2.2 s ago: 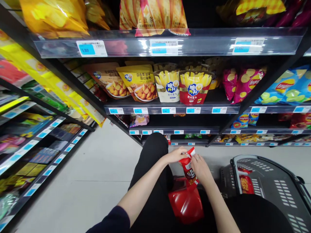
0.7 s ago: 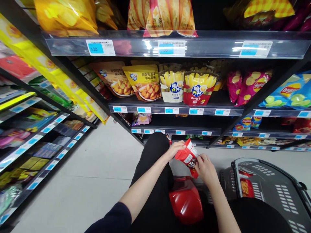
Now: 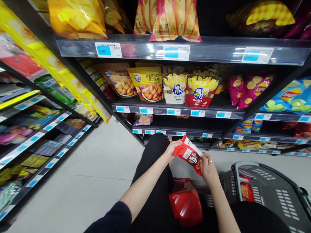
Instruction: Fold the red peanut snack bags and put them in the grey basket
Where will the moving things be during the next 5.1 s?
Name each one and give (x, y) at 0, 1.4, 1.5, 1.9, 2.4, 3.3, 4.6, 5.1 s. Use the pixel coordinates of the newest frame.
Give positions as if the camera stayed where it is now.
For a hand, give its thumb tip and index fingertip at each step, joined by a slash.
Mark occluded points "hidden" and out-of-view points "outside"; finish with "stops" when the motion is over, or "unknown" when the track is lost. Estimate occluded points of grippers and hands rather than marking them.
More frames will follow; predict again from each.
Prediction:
red peanut snack bag: (190, 155) (192, 154) (192, 153) (194, 150) (194, 150) (194, 150) (195, 150) (196, 152)
right hand: (201, 161)/(199, 157) (204, 159)/(205, 157) (205, 158)/(204, 157) (211, 157)/(213, 148) (213, 156)/(211, 153) (213, 156)/(212, 154) (213, 158)/(210, 154) (216, 156)/(212, 156)

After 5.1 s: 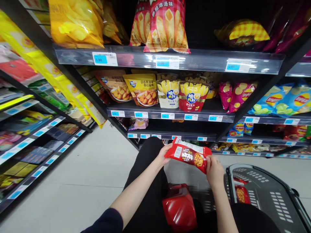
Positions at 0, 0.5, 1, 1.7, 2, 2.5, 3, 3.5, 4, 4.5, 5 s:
red peanut snack bag: (189, 155) (193, 163) (183, 175) (185, 174) (186, 176) (184, 180) (186, 184) (184, 182) (184, 178) (185, 182) (184, 184)
left hand: (173, 144)/(176, 143) (184, 161)/(186, 150) (188, 163)/(190, 161) (189, 162)/(188, 163) (190, 166)/(188, 166) (187, 167)/(186, 168) (187, 166)/(185, 170) (188, 166)/(186, 167) (188, 161)/(187, 164) (188, 161)/(187, 166) (190, 165)/(191, 161)
right hand: (208, 158)/(205, 159) (207, 158)/(205, 159) (199, 164)/(199, 160) (199, 164)/(200, 159) (196, 166)/(196, 162) (193, 167)/(192, 167) (191, 166)/(190, 167) (190, 166)/(189, 169) (193, 163)/(191, 166) (191, 163)/(189, 167) (192, 164)/(193, 167)

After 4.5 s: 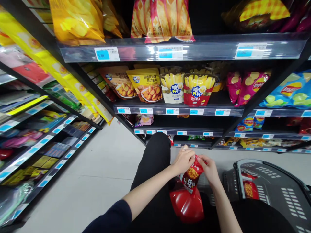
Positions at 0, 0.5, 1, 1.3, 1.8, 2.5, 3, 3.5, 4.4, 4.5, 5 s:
red peanut snack bag: (191, 175) (190, 177) (194, 177) (197, 176) (202, 172) (212, 160) (213, 155) (206, 154) (198, 150) stops
left hand: (194, 156)/(193, 160) (196, 159)/(197, 156) (200, 164)/(198, 156) (202, 167)/(201, 165) (200, 187)/(205, 168) (194, 158)/(191, 157) (188, 152)/(189, 151) (188, 146)/(187, 147) (178, 139)/(178, 142) (177, 139)/(178, 142) (179, 139)/(181, 142)
right hand: (197, 158)/(195, 161) (198, 159)/(198, 161) (200, 160)/(198, 161) (203, 161)/(201, 161) (212, 154)/(211, 157) (235, 155)/(233, 158) (242, 159)/(235, 161) (222, 158)/(224, 156) (215, 156)/(220, 166) (215, 156)/(217, 164) (218, 160)/(213, 155)

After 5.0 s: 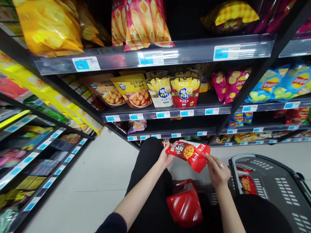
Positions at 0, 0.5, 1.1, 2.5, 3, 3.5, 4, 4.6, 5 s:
red peanut snack bag: (189, 153) (192, 156) (192, 154) (197, 161) (198, 161) (198, 159) (199, 157) (201, 166) (193, 190)
left hand: (172, 143)/(174, 145) (177, 146)/(177, 146) (175, 145)/(174, 148) (187, 159)/(185, 158) (188, 161)/(187, 159) (184, 156)/(183, 147) (183, 154)/(183, 149) (179, 155)/(183, 152) (195, 177)/(198, 173)
right hand: (210, 160)/(205, 156) (209, 156)/(213, 151) (210, 153)/(213, 149) (210, 157)/(211, 160) (211, 157)/(212, 161) (213, 156)/(214, 159) (213, 158)/(213, 153) (218, 159)/(220, 156) (203, 159)/(200, 156)

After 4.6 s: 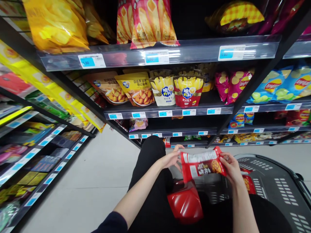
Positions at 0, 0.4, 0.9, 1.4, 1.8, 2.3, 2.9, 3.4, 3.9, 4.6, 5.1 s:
red peanut snack bag: (203, 164) (195, 188) (184, 147) (183, 146) (192, 147) (194, 151) (191, 150) (159, 170) (150, 181) (148, 184) (148, 185)
left hand: (181, 153)/(185, 150) (197, 175)/(200, 171) (177, 143)/(178, 141) (173, 142)/(177, 141) (176, 147)/(173, 135) (177, 146)/(175, 147) (177, 149)/(177, 146) (140, 167)/(139, 171) (134, 187)/(144, 181) (142, 186)/(145, 183) (148, 183)/(148, 185)
right hand: (219, 158)/(221, 155) (205, 158)/(202, 155) (200, 160)/(205, 145) (195, 157)/(194, 152) (212, 155)/(210, 154) (215, 154)/(214, 155) (210, 156)/(210, 155) (178, 168)/(179, 173) (168, 177)/(167, 180) (163, 179)/(163, 184) (164, 179)/(166, 184)

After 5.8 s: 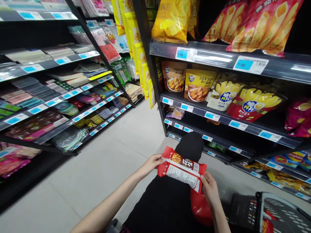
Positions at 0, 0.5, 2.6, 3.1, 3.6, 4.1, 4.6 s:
red peanut snack bag: (182, 170) (203, 189) hidden (283, 224) (283, 224) hidden hidden
red peanut snack bag: (267, 227) (267, 227) (267, 227) (258, 214) outside (239, 172) (219, 143)
left hand: (167, 160)/(168, 161) (181, 157)/(187, 163) (233, 178)/(230, 177) (226, 182)/(227, 184) (264, 187)/(264, 186) (241, 161)/(239, 157) (219, 142)/(214, 136)
right hand: (202, 175)/(201, 171) (240, 200)/(235, 198) unknown

